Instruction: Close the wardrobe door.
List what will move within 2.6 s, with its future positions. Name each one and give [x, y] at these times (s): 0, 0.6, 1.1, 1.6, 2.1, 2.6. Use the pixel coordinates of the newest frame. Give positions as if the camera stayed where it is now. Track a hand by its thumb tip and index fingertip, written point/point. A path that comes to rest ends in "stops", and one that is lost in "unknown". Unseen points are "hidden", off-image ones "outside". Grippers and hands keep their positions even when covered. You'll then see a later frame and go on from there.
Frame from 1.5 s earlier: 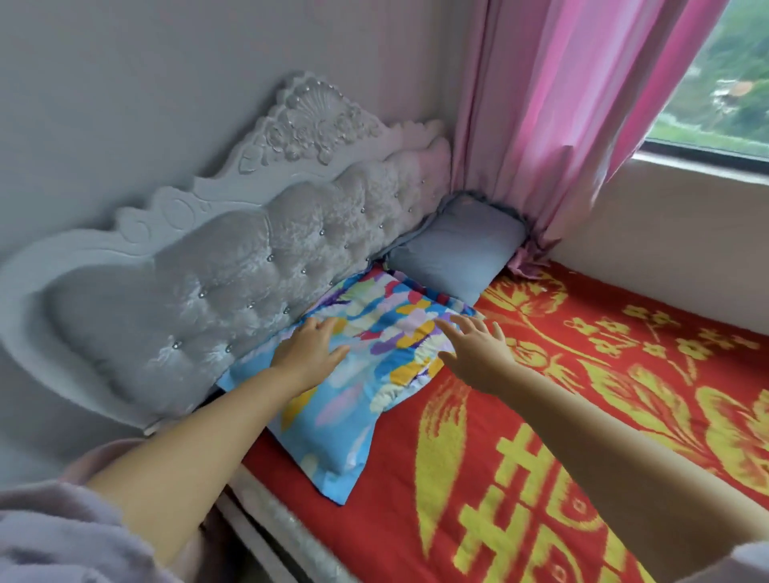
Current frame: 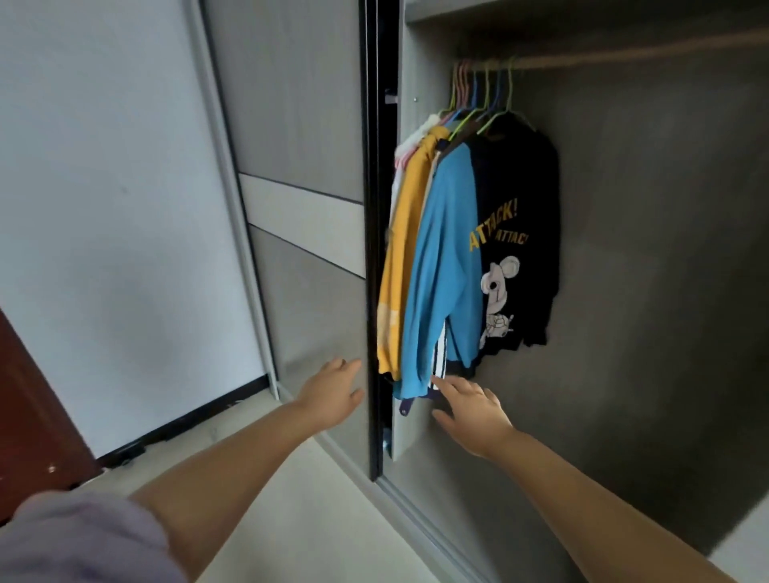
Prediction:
gray sliding wardrobe door with white stripe: [306, 225] [306, 225] [309, 213] [321, 210] [388, 219] [463, 230]
left hand: [362, 383]/[359, 354] [353, 250]/[356, 223] [360, 236]/[369, 200] [385, 245]/[399, 210] [464, 275]/[487, 232] [500, 287]/[522, 224]
right hand: [435, 407]/[433, 372] [371, 261]/[384, 249] [366, 237]/[382, 232] [393, 245]/[408, 246] [499, 281]/[526, 278] [565, 300]/[592, 244]

